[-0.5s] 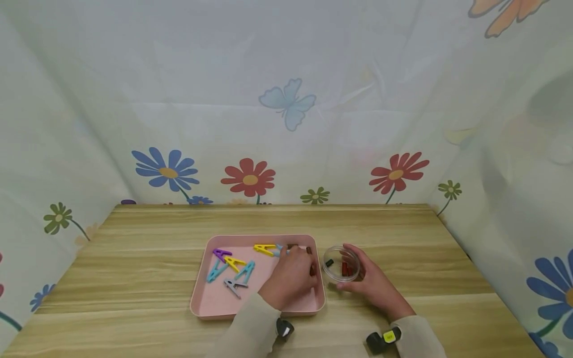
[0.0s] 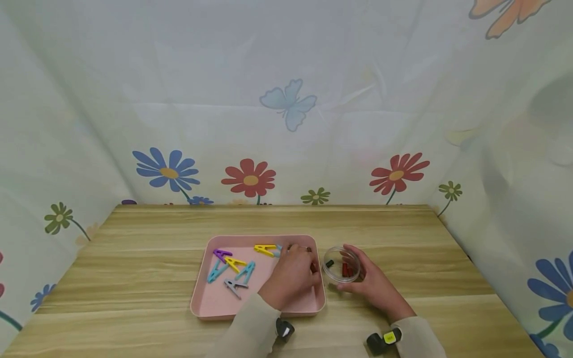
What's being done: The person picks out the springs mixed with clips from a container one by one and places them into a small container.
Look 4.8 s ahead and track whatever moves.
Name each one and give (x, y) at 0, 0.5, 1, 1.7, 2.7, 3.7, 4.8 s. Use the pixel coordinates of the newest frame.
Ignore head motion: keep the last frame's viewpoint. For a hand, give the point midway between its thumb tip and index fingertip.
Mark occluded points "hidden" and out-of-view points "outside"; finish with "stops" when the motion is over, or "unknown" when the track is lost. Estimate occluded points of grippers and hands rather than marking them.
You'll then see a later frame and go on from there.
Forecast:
small dark red spring: (313, 267) (313, 262) (316, 259) (319, 256) (326, 258) (331, 265) (332, 267)
left hand: (311, 270) (311, 263) (313, 260) (317, 258) (324, 260) (330, 266) (330, 267)

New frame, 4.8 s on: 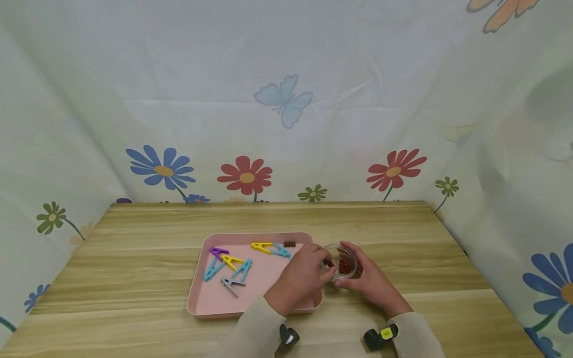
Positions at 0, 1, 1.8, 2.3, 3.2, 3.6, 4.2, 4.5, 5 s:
left hand: (326, 264) (323, 258) (319, 253) (314, 248) (300, 244) (299, 249) stops

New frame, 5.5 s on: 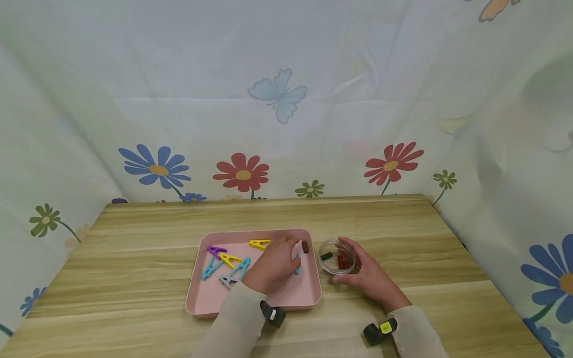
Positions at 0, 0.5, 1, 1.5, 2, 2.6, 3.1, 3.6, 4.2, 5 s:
small red spring: hidden hidden hidden hidden hidden (291, 254) (295, 249) (299, 245) (305, 243) (315, 246)
left hand: (294, 247) (291, 244) (288, 244) (285, 252) (286, 252) (284, 255) (290, 249) (297, 246) (304, 242) (312, 245)

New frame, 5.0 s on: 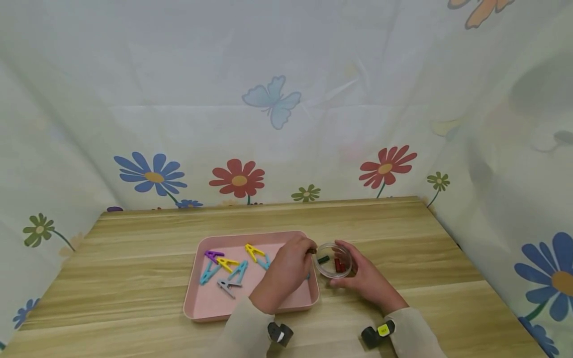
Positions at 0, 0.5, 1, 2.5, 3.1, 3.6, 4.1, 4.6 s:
small red spring: (312, 251) (316, 253) (320, 255) (326, 260) (334, 265) stops
left hand: (309, 249) (313, 252) (316, 255) (322, 259) (322, 259) (315, 255) (308, 247) (302, 239)

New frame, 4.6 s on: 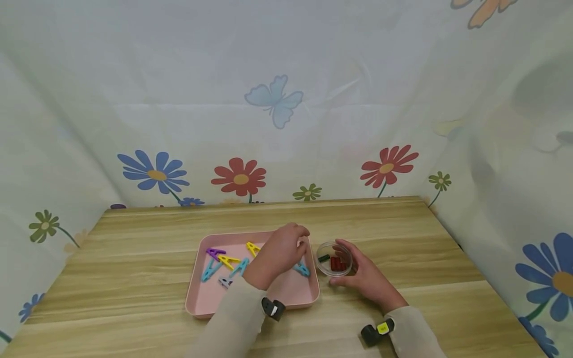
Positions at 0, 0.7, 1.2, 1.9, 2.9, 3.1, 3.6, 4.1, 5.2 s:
left hand: (303, 237) (300, 237) (302, 243) (303, 249) (301, 250) (301, 250) (300, 251) (301, 251) (297, 247)

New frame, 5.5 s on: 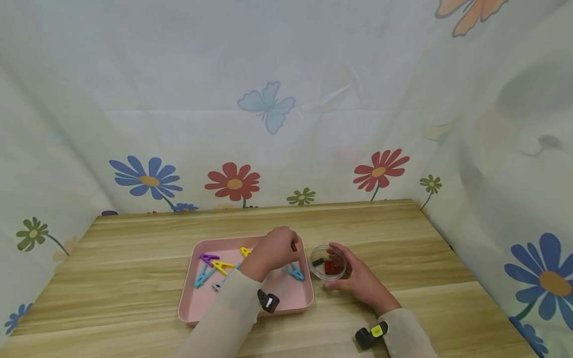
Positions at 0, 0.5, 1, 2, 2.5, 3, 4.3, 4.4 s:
small brown spring: (295, 248) (295, 247) (296, 249) (300, 250) (305, 251) (310, 255) (315, 259) (315, 259)
left hand: (291, 251) (294, 249) (295, 251) (299, 251) (303, 251) (308, 255) (315, 259) (315, 260)

